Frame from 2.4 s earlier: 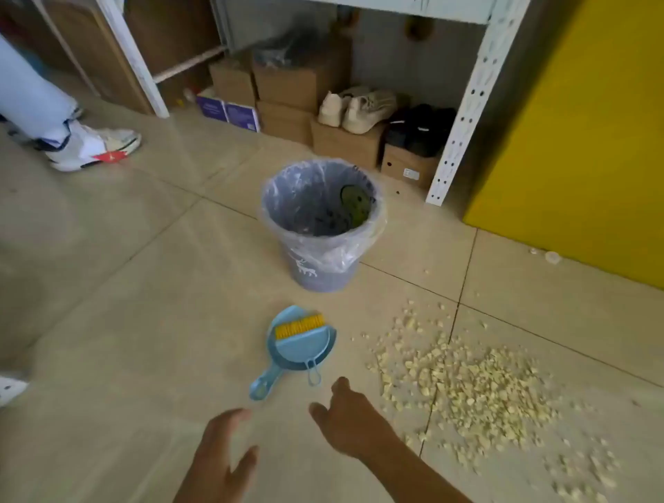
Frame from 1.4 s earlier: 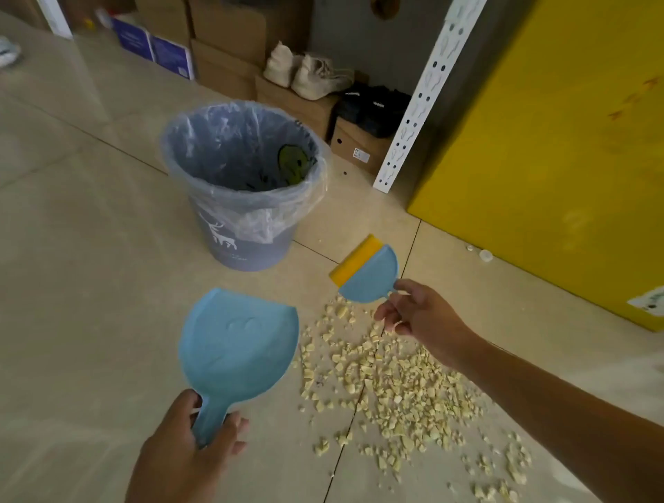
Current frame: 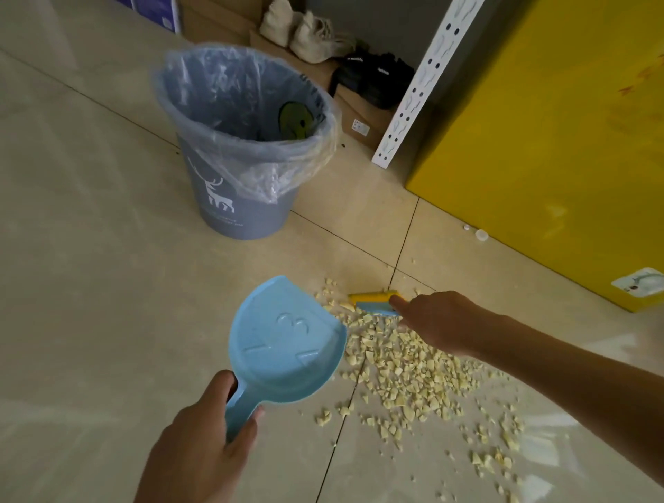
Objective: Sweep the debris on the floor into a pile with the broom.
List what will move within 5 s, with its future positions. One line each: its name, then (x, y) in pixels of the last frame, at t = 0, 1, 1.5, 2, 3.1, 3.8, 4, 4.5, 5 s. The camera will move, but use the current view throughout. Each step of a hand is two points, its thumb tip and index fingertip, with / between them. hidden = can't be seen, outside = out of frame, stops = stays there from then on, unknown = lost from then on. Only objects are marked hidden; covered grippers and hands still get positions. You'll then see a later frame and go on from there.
light blue dustpan: (283, 345) (214, 345) (145, 322) (151, 321) (263, 345) (240, 334) (253, 339) (274, 345) (296, 355)
blue hand broom with yellow bristles: (378, 303) (379, 310) (243, 325) (355, 334) (400, 319) (367, 376) (406, 370) (361, 470) (421, 391)
pale yellow debris chips: (410, 371) (406, 369) (392, 391) (410, 384) (415, 380) (424, 393) (440, 397) (433, 362) (431, 343)
left hand: (264, 403)/(243, 391) (219, 394)/(165, 430) (166, 379)/(124, 425) (166, 377)/(127, 424) (262, 393)/(231, 419) (242, 380)/(197, 426) (250, 382)/(209, 427) (269, 387)/(229, 426) (288, 397)/(245, 439)
right hand: (401, 317)/(391, 296) (434, 326)/(398, 301) (274, 320)/(273, 338) (388, 333)/(407, 350) (419, 319)/(431, 347) (390, 359)/(402, 375) (430, 356)/(444, 376) (379, 436)/(387, 437) (442, 371)/(467, 382)

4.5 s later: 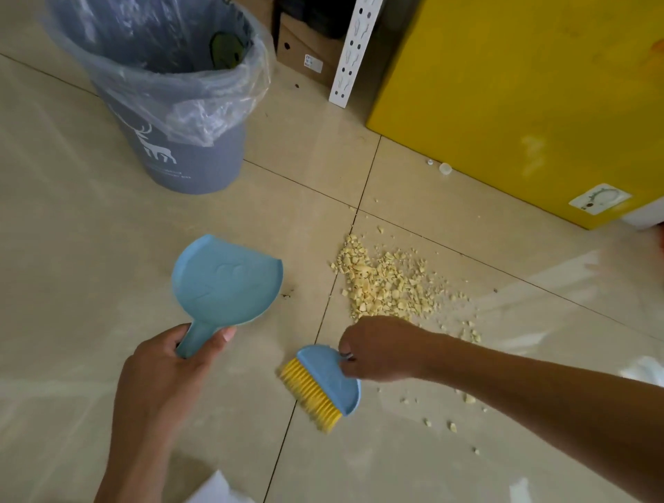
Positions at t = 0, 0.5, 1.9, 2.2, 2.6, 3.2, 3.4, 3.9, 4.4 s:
light blue dustpan: (225, 285) (249, 293) (236, 287) (303, 310) (267, 288) (291, 264) (260, 250) (245, 243) (252, 242)
blue hand broom with yellow bristles: (323, 385) (377, 314) (365, 255) (445, 298) (340, 275) (381, 284) (323, 254) (387, 228) (371, 183)
pale yellow debris chips: (386, 286) (383, 269) (402, 303) (454, 339) (390, 334) (410, 318) (414, 287) (404, 294) (409, 304)
left hand: (228, 325)/(194, 363) (249, 332)/(211, 372) (238, 324)/(205, 358) (307, 363)/(282, 394) (268, 324)/(230, 360) (295, 299)/(258, 333) (266, 285)/(234, 322) (250, 281)/(223, 310) (259, 284)/(236, 301)
right hand: (341, 357)/(350, 358) (398, 296)/(421, 302) (387, 251)/(397, 263) (471, 302)/(488, 310) (360, 287)/(364, 302) (405, 292)/(414, 312) (341, 259)/(345, 276) (409, 231)/(416, 250) (390, 189)/(392, 193)

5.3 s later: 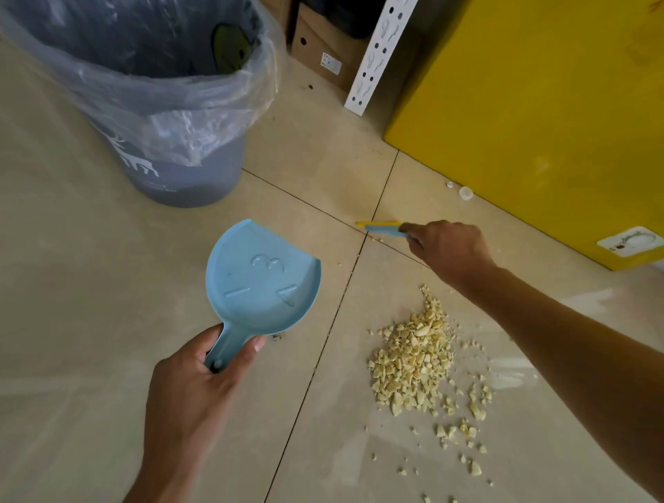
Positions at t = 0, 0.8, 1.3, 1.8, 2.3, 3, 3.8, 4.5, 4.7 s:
light blue dustpan: (260, 283) (283, 299) (284, 303) (275, 299) (280, 299) (281, 299) (303, 313) (339, 336) (351, 345)
blue hand broom with yellow bristles: (384, 228) (361, 262) (433, 301) (392, 314) (368, 252) (388, 323) (437, 291) (481, 312) (475, 363)
pale yellow debris chips: (415, 358) (413, 366) (422, 371) (418, 373) (422, 371) (417, 378) (421, 368) (420, 368) (419, 374)
left hand: (260, 340)/(223, 365) (282, 353)/(247, 376) (281, 356)/(250, 375) (272, 351)/(236, 374) (277, 350)/(239, 376) (278, 352)/(244, 375) (299, 367)/(265, 387) (333, 389)/(295, 404) (339, 399)/(301, 409)
right hand: (408, 233)/(405, 225) (385, 270)/(377, 262) (473, 320)/(455, 299) (419, 326)/(405, 311) (399, 256)/(389, 245) (415, 329)/(394, 310) (461, 303)/(453, 294) (502, 332)/(500, 331) (501, 383)/(498, 381)

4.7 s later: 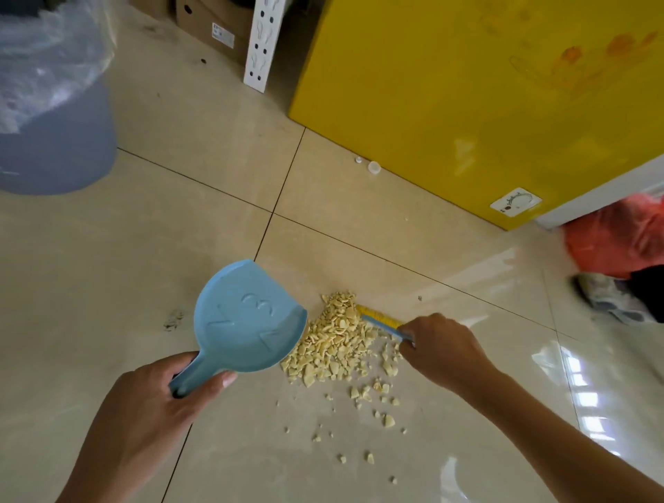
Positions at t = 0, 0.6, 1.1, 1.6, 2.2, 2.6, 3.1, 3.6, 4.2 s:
light blue dustpan: (246, 320) (260, 329) (266, 340) (260, 337) (254, 332) (254, 332) (247, 322) (249, 323) (215, 303)
blue hand broom with yellow bristles: (382, 323) (412, 346) (475, 459) (406, 461) (388, 406) (412, 418) (407, 422) (321, 461) outside
left hand: (233, 376)/(191, 394) (246, 385)/(209, 393) (244, 393)/(202, 398) (240, 391)/(208, 396) (231, 386)/(185, 399) (230, 384)/(182, 399) (227, 375)/(174, 396) (230, 375)/(177, 397) (208, 357)/(142, 393)
right hand: (403, 336)/(403, 336) (427, 367)/(427, 366) (496, 469)/(504, 491) (431, 484)/(417, 502) (418, 426)/(402, 446) (435, 429)/(424, 450) (437, 432)/(433, 462) (334, 435)/(334, 410) outside/(314, 485)

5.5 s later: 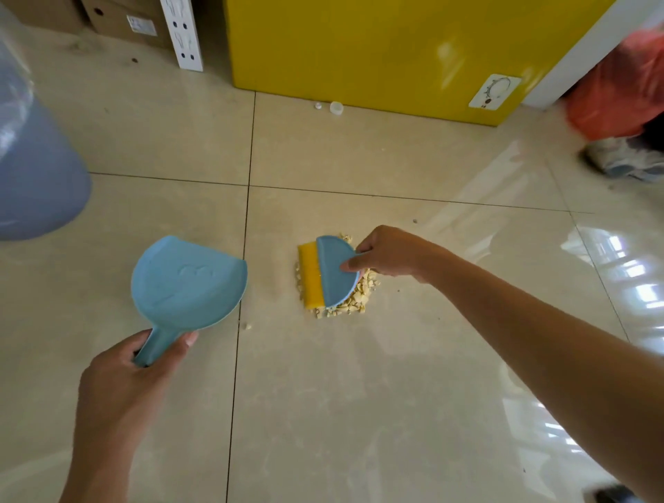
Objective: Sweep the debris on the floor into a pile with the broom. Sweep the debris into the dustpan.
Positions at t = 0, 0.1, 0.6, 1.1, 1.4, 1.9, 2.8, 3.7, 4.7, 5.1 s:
light blue dustpan: (187, 288) (167, 285) (181, 287) (241, 330) (267, 323) (292, 327) (286, 330) (255, 322) (251, 327) (246, 329)
blue hand broom with yellow bristles: (328, 272) (335, 276) (310, 310) (416, 268) (413, 260) (329, 264) (357, 241) (278, 272) (266, 303) (264, 253)
pale yellow debris chips: (353, 295) (344, 309) (331, 259) (339, 279) (339, 279) (327, 289) (293, 325) (262, 323) (257, 334) (253, 338)
left hand: (189, 333)/(149, 370) (173, 328)/(137, 369) (188, 332)/(158, 364) (226, 373)/(207, 377) (247, 360)/(233, 363) (275, 358)/(253, 375) (273, 361)/(256, 377) (244, 355)/(213, 387) (246, 358)/(217, 390) (227, 363)/(202, 395)
right hand: (344, 266)/(365, 274) (351, 269)/(375, 279) (327, 297)/(340, 303) (434, 259)/(445, 270) (430, 247)/(433, 247) (348, 262)/(354, 268) (374, 230)/(371, 235) (301, 284)/(297, 290) (299, 320)/(298, 325) (292, 262)/(300, 262)

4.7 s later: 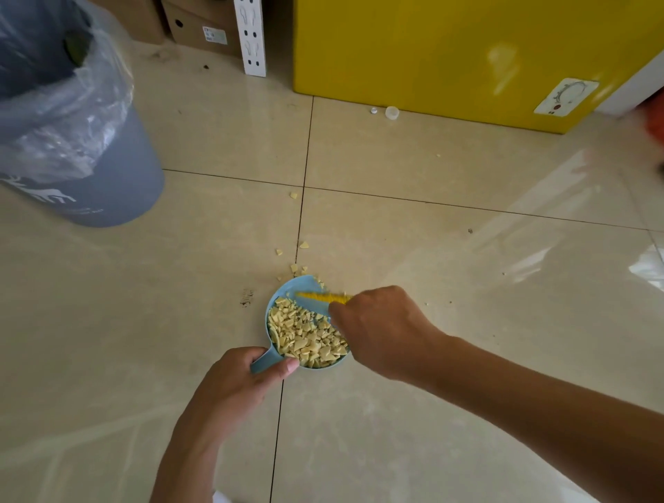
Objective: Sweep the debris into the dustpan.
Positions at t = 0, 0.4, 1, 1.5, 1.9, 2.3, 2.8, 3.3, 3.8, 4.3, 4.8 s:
light blue dustpan: (304, 326) (298, 327) (278, 327) (289, 343) (297, 341) (288, 344) (300, 346) (303, 344) (293, 348) (316, 356) (326, 375)
blue hand broom with yellow bristles: (321, 303) (325, 253) (284, 244) (373, 281) (291, 205) (345, 284) (305, 223) (348, 246) (346, 280) (419, 285) (444, 307)
pale yellow debris chips: (306, 333) (301, 336) (283, 336) (288, 353) (297, 350) (288, 352) (296, 354) (301, 353) (291, 356) (310, 363) (320, 381)
left hand: (298, 356)/(270, 384) (282, 359)/(254, 387) (254, 367)/(216, 389) (259, 384)/(225, 401) (266, 389)/(223, 402) (260, 391)/(212, 409) (273, 393)/(224, 413) (274, 387)/(230, 402) (260, 393)/(222, 403) (288, 396)/(244, 402) (300, 408)/(263, 413)
right hand: (353, 323)/(351, 328) (354, 265)/(359, 265) (308, 257)/(297, 251) (405, 286)/(385, 274) (314, 202)/(307, 202) (369, 278)/(356, 282) (334, 221)/(325, 220) (381, 232)/(366, 234) (376, 278)/(348, 275) (447, 298)/(439, 291) (467, 317)/(475, 335)

